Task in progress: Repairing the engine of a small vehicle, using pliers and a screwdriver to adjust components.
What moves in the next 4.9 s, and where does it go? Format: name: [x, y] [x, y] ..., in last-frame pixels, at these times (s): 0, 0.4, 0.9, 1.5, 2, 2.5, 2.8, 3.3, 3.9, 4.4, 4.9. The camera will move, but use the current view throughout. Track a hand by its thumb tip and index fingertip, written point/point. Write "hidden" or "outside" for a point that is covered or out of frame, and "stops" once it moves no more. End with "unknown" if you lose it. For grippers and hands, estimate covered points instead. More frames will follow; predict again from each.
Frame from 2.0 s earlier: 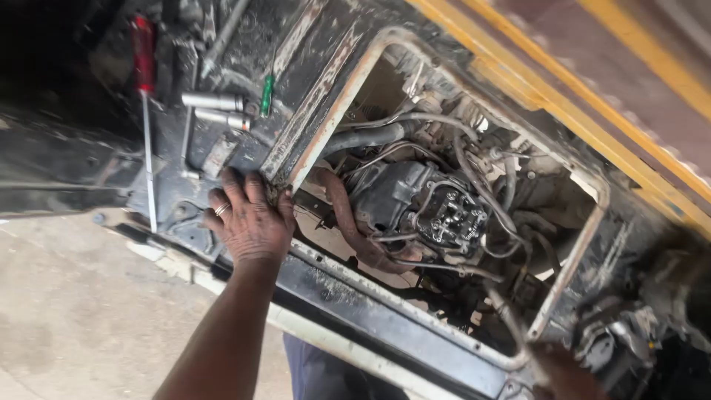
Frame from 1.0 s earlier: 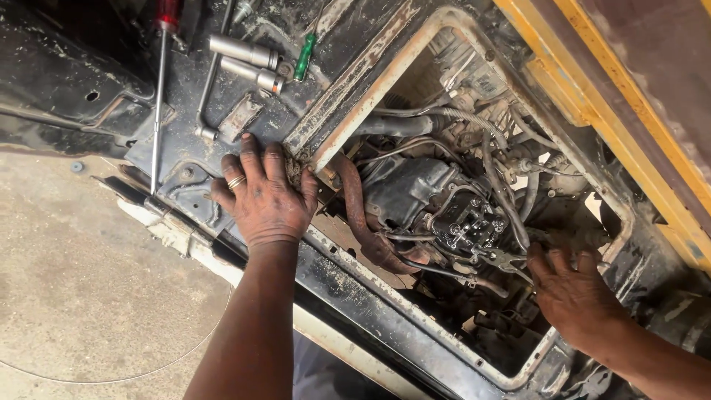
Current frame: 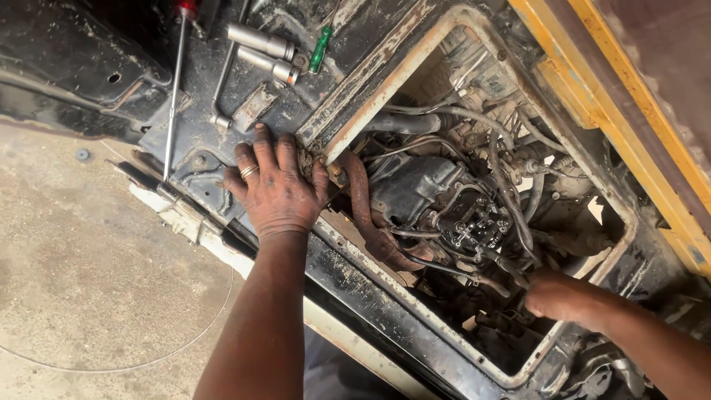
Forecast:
silver metal pliers: [511, 270] [513, 260] [516, 262] [507, 262] [504, 274] [505, 276] [502, 279] [480, 286] [470, 279] [483, 290] [502, 295]
left hand: [319, 166]/[284, 134] [318, 165]/[281, 133] [319, 163]/[284, 133] [315, 163]/[280, 133] [313, 163]/[278, 133] [313, 170]/[282, 135] [313, 167]/[282, 133] [310, 166]/[279, 134] [308, 164]/[275, 132] [309, 161]/[280, 129] [278, 153]/[255, 130]
right hand: [544, 307]/[541, 304] [578, 297]/[575, 288] [588, 297]/[594, 297] [582, 296]/[585, 292] [541, 328]/[523, 292] [548, 327]/[522, 284] [541, 334]/[520, 288] [461, 338]/[497, 301] [443, 320]/[476, 314] [464, 341]/[506, 309] [473, 352]/[516, 325]

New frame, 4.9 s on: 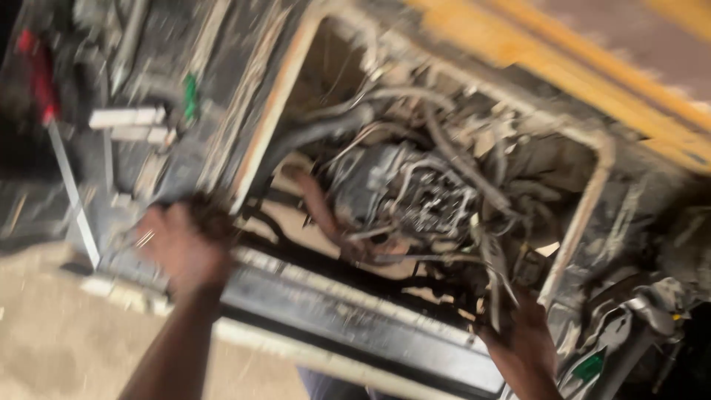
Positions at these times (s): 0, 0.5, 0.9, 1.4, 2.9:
silver metal pliers: [493, 264] [654, 193] [647, 196] stops
left hand: [213, 222]/[184, 211] [485, 273]/[449, 270] [457, 261]/[446, 254] [467, 273]/[454, 254] [478, 257]/[465, 259]
right hand: [482, 333]/[517, 291] [614, 226]/[671, 218] [609, 226]/[662, 221] [614, 230]/[662, 226] [618, 231]/[661, 230]

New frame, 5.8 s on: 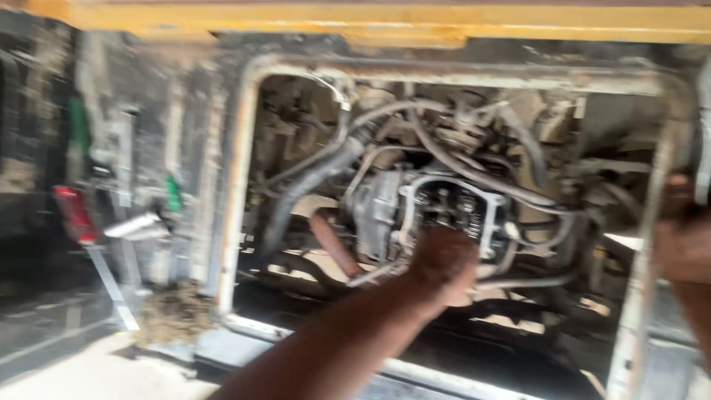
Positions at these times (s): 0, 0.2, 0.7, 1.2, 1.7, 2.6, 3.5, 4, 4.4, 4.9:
left hand: [458, 268]/[452, 274] [453, 253]/[446, 252] [474, 232]/[475, 263] [455, 243]/[451, 250] [532, 232]/[522, 242] [530, 244]/[517, 258] [551, 259]/[525, 268] [524, 252]/[521, 259] [569, 274]/[518, 276] [530, 258]/[516, 266]

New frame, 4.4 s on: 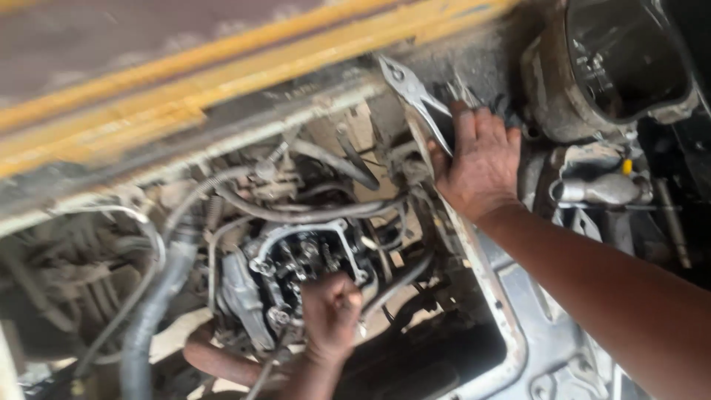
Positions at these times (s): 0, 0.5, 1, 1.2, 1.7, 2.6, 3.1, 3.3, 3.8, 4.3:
silver metal pliers: [417, 97] [416, 100] [415, 107] [414, 102] [412, 104] [399, 104] stops
left hand: [363, 296]/[351, 312] [332, 301]/[346, 304] [351, 296]/[319, 333] [345, 290]/[324, 331] [328, 310]/[316, 309] [328, 308]/[317, 316] [338, 316]/[319, 303] [331, 301]/[329, 314] [317, 310]/[318, 313] [334, 317]/[332, 326]
right hand: [434, 145]/[456, 107] [434, 149]/[459, 105] [433, 154]/[457, 112] [434, 150]/[455, 110] [433, 156]/[453, 111] [415, 150]/[437, 110] [413, 151]/[437, 114] stops

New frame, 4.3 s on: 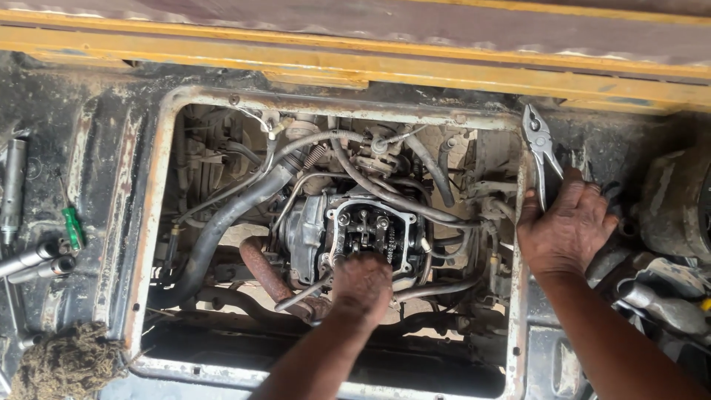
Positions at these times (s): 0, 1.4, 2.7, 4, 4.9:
silver metal pliers: [541, 148] [541, 148] [592, 149] hidden hidden
left hand: [376, 286]/[370, 291] [374, 277]/[369, 277] [257, 328]/[225, 315] [249, 319]/[235, 343] [249, 320]/[239, 339]
right hand: [529, 197]/[572, 176] [530, 198]/[571, 175] [555, 188]/[616, 173] [380, 257]/[401, 282] [378, 269]/[397, 256]

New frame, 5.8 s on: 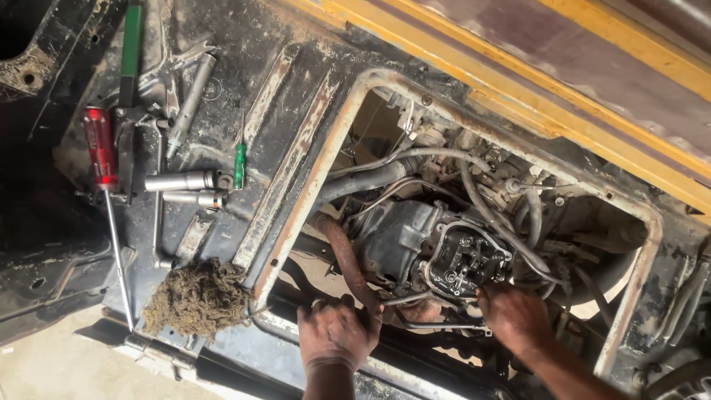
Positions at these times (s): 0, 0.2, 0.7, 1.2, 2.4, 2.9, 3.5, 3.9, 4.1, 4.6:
right hand: [481, 300]/[496, 317] [484, 290]/[495, 318] [477, 292]/[487, 309] [486, 292]/[490, 284] [477, 294]/[472, 303] [482, 295]/[488, 285] [479, 295]/[496, 311] [478, 290]/[483, 299] [479, 291]/[491, 296] [482, 288]/[490, 303]

